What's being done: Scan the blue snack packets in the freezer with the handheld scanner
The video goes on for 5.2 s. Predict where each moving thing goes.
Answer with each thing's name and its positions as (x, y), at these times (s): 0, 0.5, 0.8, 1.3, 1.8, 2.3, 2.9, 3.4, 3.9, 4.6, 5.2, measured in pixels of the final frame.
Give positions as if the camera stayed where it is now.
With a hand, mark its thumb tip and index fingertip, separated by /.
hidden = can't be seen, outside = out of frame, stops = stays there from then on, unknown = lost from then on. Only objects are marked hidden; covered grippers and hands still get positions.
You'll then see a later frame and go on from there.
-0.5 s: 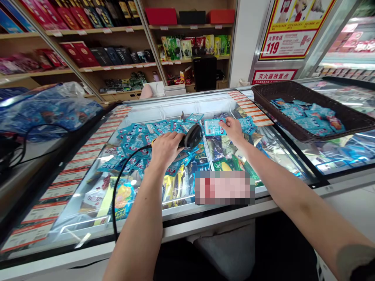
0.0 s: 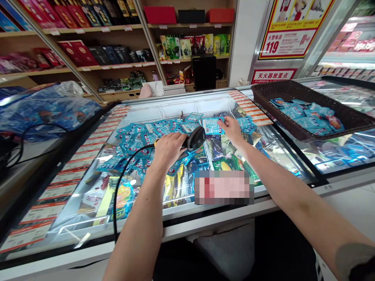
black handheld barcode scanner: (192, 140) (193, 139) (183, 132) (171, 128) (171, 129) (179, 132) (186, 137) (188, 137) (190, 139) (181, 131) (170, 127)
blue snack packet: (213, 126) (213, 126) (219, 127) (223, 129) (228, 129) hidden hidden hidden hidden hidden hidden
blue snack packet: hidden hidden hidden (196, 128) (196, 128) (202, 130) (211, 124) (211, 125) (211, 125) (218, 123) (225, 126)
left hand: (186, 146)/(186, 140) (186, 146)/(187, 140) (176, 142)/(176, 133) (167, 139)/(165, 129) (166, 140)/(165, 131) (173, 141)/(173, 132) (179, 145)/(180, 137) (181, 145)/(182, 137) (183, 146)/(184, 138) (174, 141)/(174, 132) (166, 139)/(163, 130)
right hand: (218, 121)/(222, 126) (218, 121)/(220, 125) (225, 122)/(227, 121) (219, 129)/(219, 128) (202, 134)/(198, 128) (204, 135)/(208, 128) (219, 126)/(218, 117) (219, 126)/(218, 118) (219, 126)/(219, 118) (225, 123)/(223, 117) (227, 124)/(225, 126)

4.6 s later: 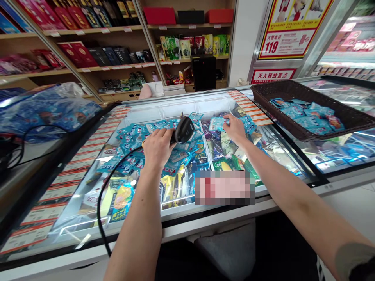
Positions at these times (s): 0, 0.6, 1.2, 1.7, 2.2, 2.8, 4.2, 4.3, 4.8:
black handheld barcode scanner: (181, 131) (171, 128) (168, 127) (169, 128) (172, 129) (177, 130) (195, 138) stops
blue snack packet: (219, 123) (225, 126) (226, 126) (226, 126) hidden hidden hidden hidden hidden
blue snack packet: hidden hidden (196, 134) (200, 132) (205, 136) (215, 136) (217, 121) stops
left hand: (175, 141)/(175, 132) (167, 139)/(164, 130) (164, 138)/(161, 130) (165, 139)/(163, 130) (167, 140)/(165, 131) (172, 141)/(171, 132) (188, 146)/(189, 138) stops
right hand: (226, 123)/(224, 117) (227, 124)/(225, 126) (201, 137)/(196, 129) (205, 138)/(205, 140) (204, 136)/(208, 131) (214, 129)/(216, 123) (221, 123)/(226, 123) stops

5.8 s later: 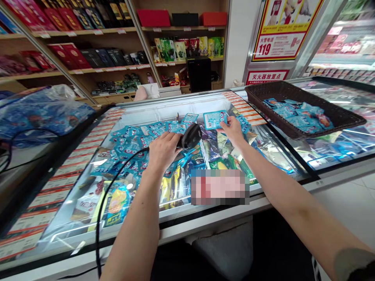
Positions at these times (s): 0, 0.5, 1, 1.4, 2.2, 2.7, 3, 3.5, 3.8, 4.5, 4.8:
black handheld barcode scanner: (187, 137) (169, 131) (164, 130) (153, 128) (154, 130) (168, 134) (170, 135) (172, 135) (171, 134) (179, 135) (184, 137)
blue snack packet: (215, 119) (222, 126) (218, 125) (226, 127) hidden hidden hidden hidden hidden hidden hidden
blue snack packet: hidden hidden hidden (188, 122) (188, 122) (195, 126) (196, 126) (197, 125) (196, 120) (212, 119) (213, 123)
left hand: (181, 146)/(181, 138) (165, 142)/(162, 133) (160, 141)/(157, 133) (152, 140)/(147, 132) (151, 141)/(147, 134) (163, 145)/(163, 136) (164, 144)/(165, 135) (165, 144)/(165, 135) (164, 144)/(165, 135) (171, 144)/(172, 135) (177, 146)/(178, 137)
right hand: (219, 121)/(223, 122) (226, 124)/(226, 119) (219, 129)/(218, 126) (201, 135)/(199, 129) (189, 134)/(191, 128) (198, 129)/(203, 129) (197, 128)/(206, 124) (198, 127)/(206, 126) (200, 127)/(206, 122) (221, 118)/(219, 111) (221, 122)/(220, 117)

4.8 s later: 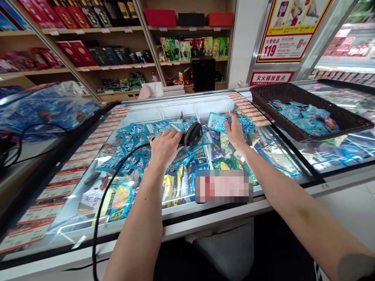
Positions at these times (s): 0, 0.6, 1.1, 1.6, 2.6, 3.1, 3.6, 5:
black handheld barcode scanner: (189, 136) (194, 138) (188, 134) (181, 131) (173, 129) (175, 128) (188, 133) (191, 136)
blue snack packet: (219, 123) (218, 123) (223, 123) (223, 127) (227, 125) (227, 125) hidden hidden
blue snack packet: hidden hidden hidden hidden (197, 134) (207, 133) (219, 122) (221, 125)
left hand: (182, 144)/(183, 135) (186, 145)/(187, 137) (181, 143)/(182, 134) (175, 141)/(175, 132) (168, 139)/(167, 130) (170, 140)/(169, 130) (180, 141)/(181, 133) (184, 145)/(186, 136)
right hand: (226, 121)/(225, 116) (226, 122)/(224, 116) (230, 121)/(228, 115) (218, 132)/(216, 130) (201, 139)/(198, 131) (204, 138)/(210, 127) (224, 117)/(227, 116) (226, 122)/(226, 114)

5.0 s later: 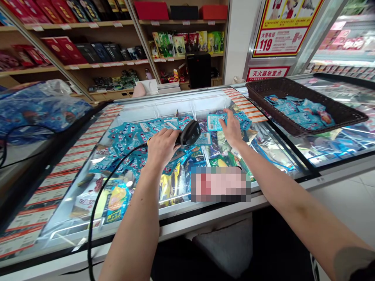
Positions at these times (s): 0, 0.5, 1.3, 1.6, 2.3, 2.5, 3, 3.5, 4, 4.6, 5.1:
black handheld barcode scanner: (186, 134) (184, 134) (179, 131) (179, 130) (193, 136) (193, 136) (194, 136) (190, 134) (167, 126) stops
blue snack packet: (217, 122) (219, 123) (225, 118) hidden hidden hidden hidden hidden hidden hidden hidden
blue snack packet: (203, 138) (203, 138) (202, 138) (205, 130) (213, 124) (213, 124) (213, 124) (212, 122) (215, 125) hidden hidden
left hand: (179, 143)/(181, 134) (176, 142)/(178, 133) (174, 140)/(173, 132) (173, 139)/(173, 131) (186, 143)/(187, 134) (186, 143)/(187, 134) (186, 143)/(186, 135) (182, 142)/(183, 134) (164, 138)/(160, 128) stops
right hand: (221, 119)/(222, 111) (213, 128)/(214, 128) (202, 145)/(205, 133) (206, 135)/(208, 123) (212, 127)/(214, 116) (212, 126)/(214, 116) (213, 126)/(214, 116) (216, 125)/(219, 114) (215, 127)/(214, 121) (207, 131)/(201, 125) (200, 131)/(197, 129)

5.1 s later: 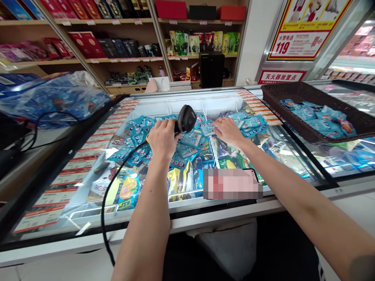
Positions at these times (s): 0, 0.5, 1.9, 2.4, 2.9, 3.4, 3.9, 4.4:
black handheld barcode scanner: (183, 121) (185, 122) (206, 135) (206, 135) (201, 131) (192, 124) (177, 124) (176, 124)
blue snack packet: (208, 128) (209, 125) (228, 121) (228, 121) (231, 120) (231, 124) (236, 121) (236, 121)
left hand: (179, 133)/(177, 124) (180, 133)/(178, 124) (199, 142)/(200, 134) (200, 142)/(200, 135) (195, 139)/(196, 131) (186, 133)/(185, 124) (173, 134)/(171, 125) (172, 134)/(170, 125)
right hand: (215, 129)/(211, 127) (208, 131)/(209, 118) (234, 118)/(235, 118) (233, 118)/(238, 120) (236, 117)/(240, 111) (223, 129)/(223, 128) (216, 133)/(207, 130) (211, 140)/(208, 141)

